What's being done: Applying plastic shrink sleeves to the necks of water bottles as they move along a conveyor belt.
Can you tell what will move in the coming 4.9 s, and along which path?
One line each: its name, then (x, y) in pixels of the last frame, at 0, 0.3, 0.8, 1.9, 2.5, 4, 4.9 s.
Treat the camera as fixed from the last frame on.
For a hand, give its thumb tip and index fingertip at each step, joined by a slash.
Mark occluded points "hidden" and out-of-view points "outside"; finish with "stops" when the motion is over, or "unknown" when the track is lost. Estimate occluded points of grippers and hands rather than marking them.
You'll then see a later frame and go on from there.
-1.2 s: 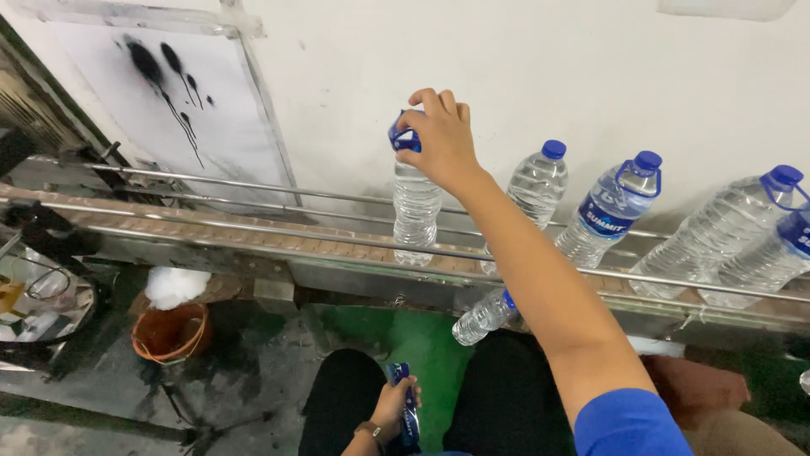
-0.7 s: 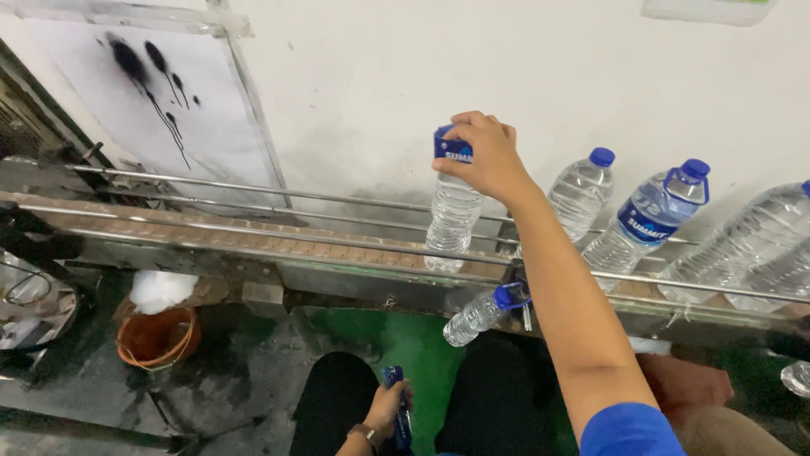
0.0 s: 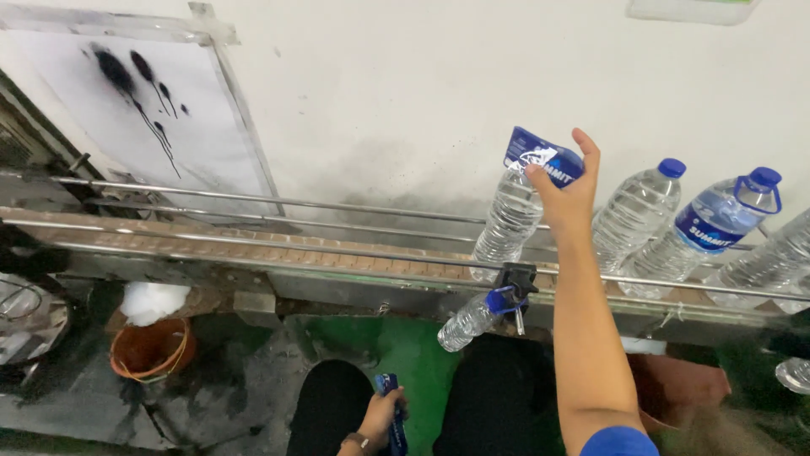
blue Summit shrink sleeve: (544, 158) (578, 173) (612, 210) (750, 236) (750, 236) hidden hidden
bunch of flat blue shrink sleeves: (392, 408) (392, 407) (393, 413) (405, 407) (405, 404) (415, 403) (412, 401)
left hand: (402, 388)/(401, 393) (401, 386)/(403, 388) (403, 388)/(404, 390) (411, 406)/(418, 409) (415, 407)/(414, 405) (423, 403)/(422, 406) (422, 403)/(421, 403)
right hand: (530, 169)/(572, 133) (551, 185)/(622, 148) (583, 219)/(659, 194) (474, 260)/(483, 251) (474, 258)/(486, 254) (481, 257)/(491, 249) (482, 257)/(491, 250)

